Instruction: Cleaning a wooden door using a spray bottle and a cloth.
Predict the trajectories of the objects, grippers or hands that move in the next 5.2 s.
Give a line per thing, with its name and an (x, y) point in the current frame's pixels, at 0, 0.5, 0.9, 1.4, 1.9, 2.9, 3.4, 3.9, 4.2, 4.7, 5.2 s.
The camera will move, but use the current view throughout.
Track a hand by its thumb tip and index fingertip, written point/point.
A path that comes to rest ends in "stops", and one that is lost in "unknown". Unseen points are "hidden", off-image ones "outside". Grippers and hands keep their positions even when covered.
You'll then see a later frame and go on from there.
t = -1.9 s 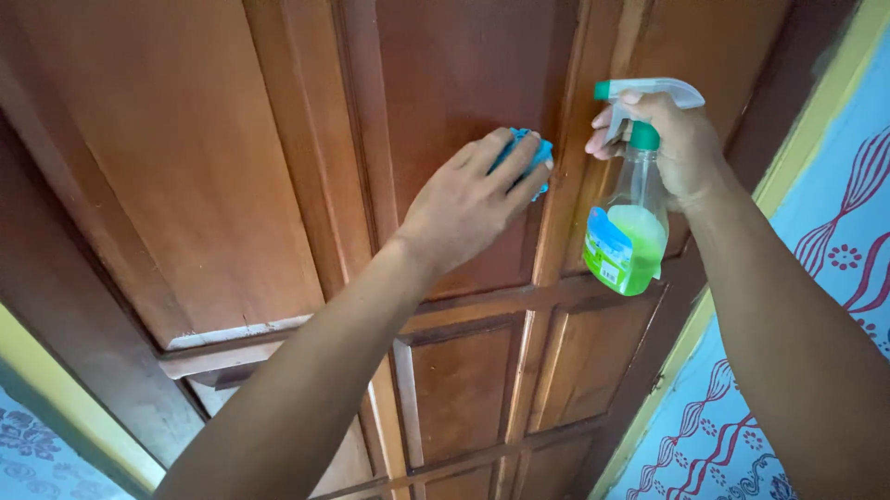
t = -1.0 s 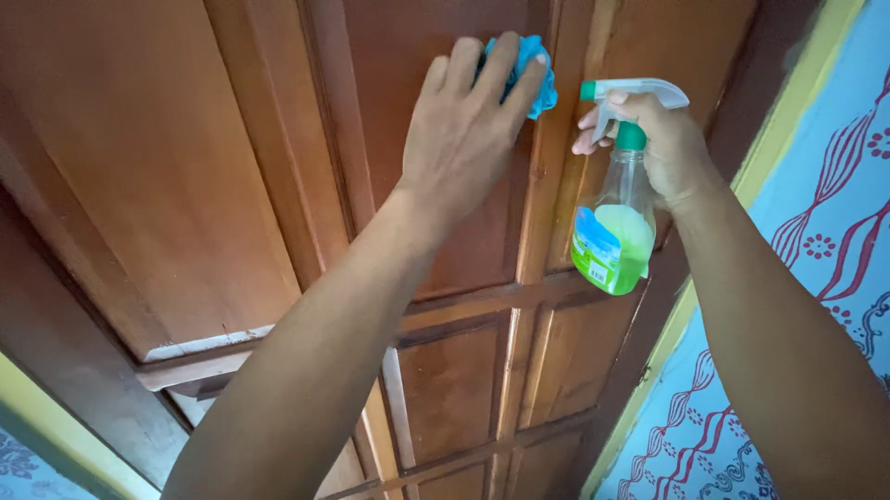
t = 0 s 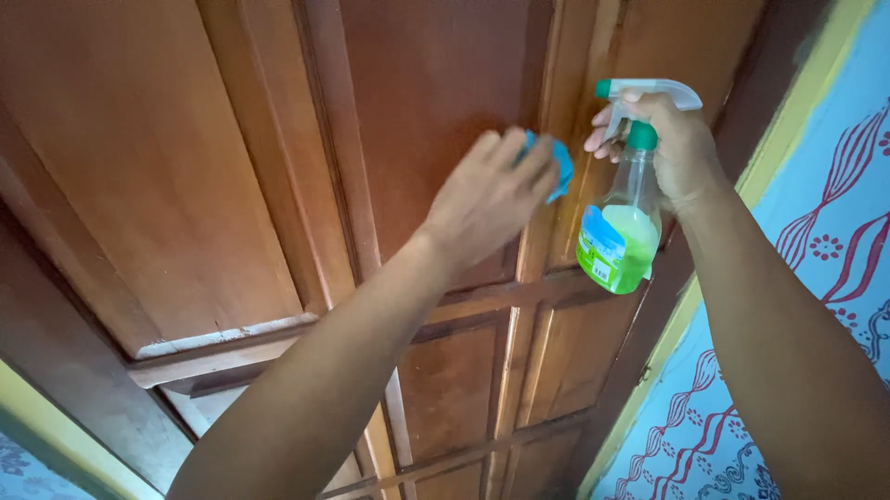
blue cloth: (545, 164) (539, 213) (523, 49) (458, 98) (452, 168) (444, 155) (404, 90) (406, 87) (451, 199) (410, 144) (366, 69)
clear spray bottle with green liquid: (627, 194) (627, 192) (621, 194) (622, 193) (591, 184) (584, 173) (567, 188) stops
left hand: (526, 195)/(545, 162) (514, 238)/(537, 222) (487, 84)/(528, 30) (431, 129)/(460, 88) (428, 198)/(459, 167) (420, 183)/(441, 135) (382, 123)/(395, 59) (379, 115)/(396, 62) (432, 224)/(454, 177) (389, 176)/(421, 126) (357, 116)/(378, 64)
right hand: (636, 91)/(607, 106) (634, 92)/(605, 114) (625, 93)/(597, 107) (626, 91)/(599, 97) (590, 76)/(564, 94) (588, 56)/(554, 93) (563, 81)/(534, 115) (557, 83)/(530, 117) (561, 82)/(535, 117) stops

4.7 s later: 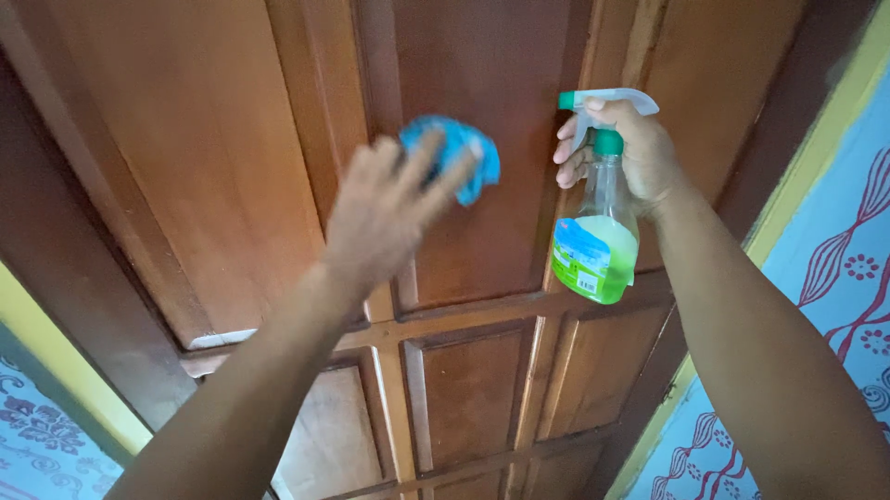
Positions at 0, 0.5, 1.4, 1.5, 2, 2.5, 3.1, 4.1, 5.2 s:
blue cloth: (451, 157) (415, 89) (432, 128) (435, 168) (434, 75) (451, 186) (455, 136) (432, 101) (430, 183)
left hand: (428, 186)/(462, 140) (404, 131)/(429, 84) (427, 168)/(452, 118) (436, 213)/(454, 164) (413, 120)/(439, 62) (461, 222)/(487, 187) (471, 180)/(498, 136) (436, 159)/(474, 113) (429, 223)/(438, 168)

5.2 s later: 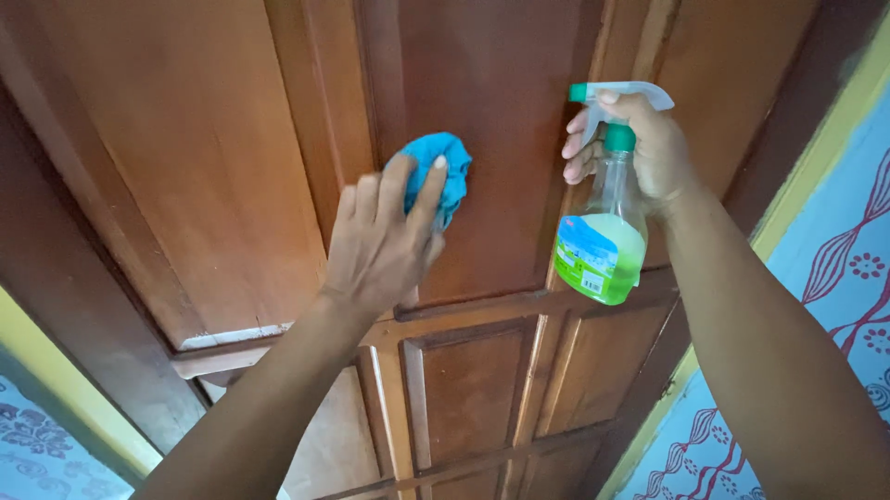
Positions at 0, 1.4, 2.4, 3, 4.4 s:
blue cloth: (431, 176) (441, 119) (542, 198) (542, 194) (504, 200)
clear spray bottle with green liquid: (608, 201) (632, 195) stops
left hand: (430, 217)/(440, 160) (441, 158)/(460, 103) (515, 218)/(544, 192) (502, 225)/(544, 191) (473, 222)/(517, 182)
right hand: (609, 97)/(579, 129) (645, 86)/(609, 114) stops

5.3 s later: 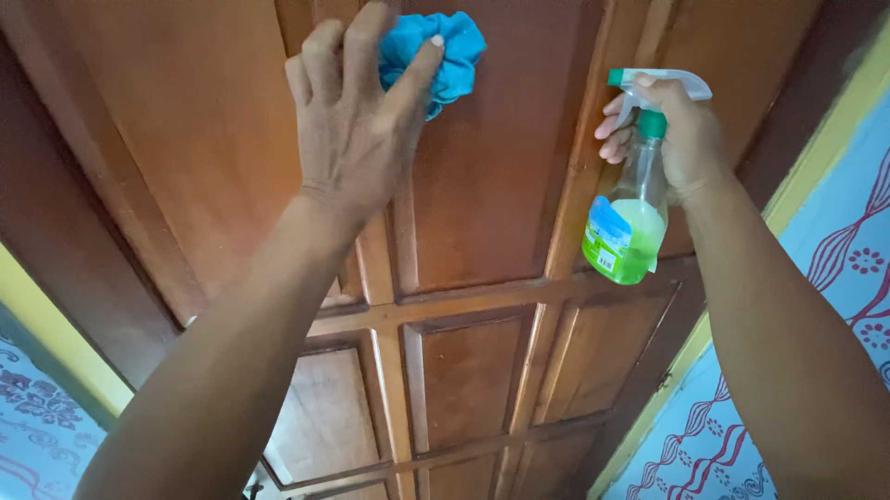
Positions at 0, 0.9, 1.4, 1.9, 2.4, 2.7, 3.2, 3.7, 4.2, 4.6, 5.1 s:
blue cloth: (430, 61) (463, 187) (451, 116) (453, 174) (448, 51) (449, 134) (460, 98) (459, 99) (412, 59) (355, 141) (331, 97)
clear spray bottle with green liquid: (636, 185) (638, 185) (641, 186) (643, 184) (630, 196) (625, 185) (625, 181) (625, 180) (609, 177) (529, 190) (537, 184)
left hand: (420, 85)/(437, 36) (440, 220)/(472, 182) (435, 154)/(461, 104) (442, 219)/(469, 170) (415, 93)/(449, 36) (445, 179)/(460, 126) (441, 135)/(460, 88) (452, 146)/(469, 95) (393, 116)/(412, 55) (354, 181)/(361, 135) (316, 130)/(325, 88)
right hand: (647, 78)/(617, 107) (652, 78)/(619, 106) (655, 78)/(621, 105) (654, 77)/(622, 105) (640, 83)/(611, 97) (632, 75)/(603, 99) (637, 67)/(605, 92) (641, 62)/(605, 90) (623, 56)/(594, 71) (516, 71)/(495, 99) (529, 68)/(502, 108)

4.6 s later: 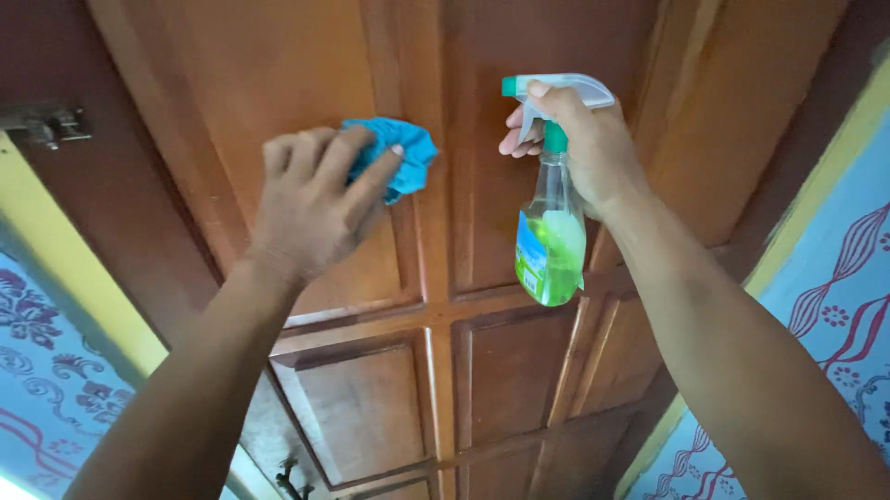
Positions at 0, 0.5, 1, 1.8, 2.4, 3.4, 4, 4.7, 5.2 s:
blue cloth: (389, 157) (369, 118) (353, 137) (373, 133) (359, 109) (336, 159) (340, 116) (301, 98) (285, 141)
clear spray bottle with green liquid: (552, 197) (558, 191) (563, 187) (563, 196) (565, 197) (559, 196) (569, 197) stops
left hand: (387, 193)/(397, 152) (353, 148)/(366, 111) (339, 169)/(351, 127) (366, 173)/(383, 121) (350, 138)/(365, 100) (372, 208)/(369, 152) (373, 165)/(381, 107) (352, 156)/(340, 91) (342, 195)/(323, 125)
right hand: (539, 88)/(517, 114) (549, 84)/(522, 121) (562, 75)/(530, 114) (548, 96)/(521, 128) (550, 94)/(523, 128) (547, 92)/(521, 123) (564, 90)/(536, 122) stops

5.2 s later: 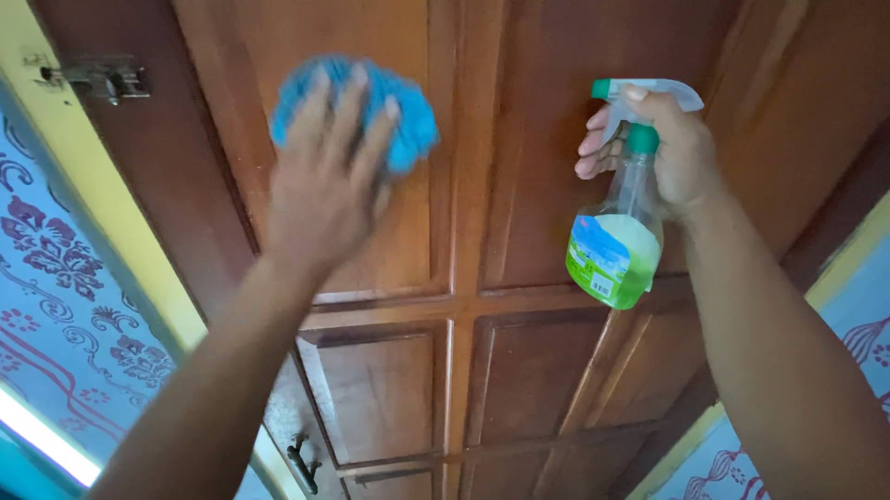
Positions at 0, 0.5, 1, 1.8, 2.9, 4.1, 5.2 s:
blue cloth: (353, 115) (371, 200) (342, 80) (394, 140) (413, 54) (428, 115) (462, 44)
clear spray bottle with green liquid: (624, 201) (626, 203) (622, 200) (618, 201) (622, 203) (660, 175) (653, 174)
left hand: (397, 174)/(392, 103) (397, 245)/(407, 187) (385, 133)/(384, 70) (422, 195)/(438, 133) (419, 111)/(461, 42) (449, 157)/(477, 103) (474, 83)/(515, 19)
right hand: (638, 93)/(598, 124) (638, 93)/(601, 125) (633, 93)/(596, 122) (629, 92)/(593, 121) (632, 94)/(595, 125) (680, 57)/(635, 96) (672, 62)/(626, 94)

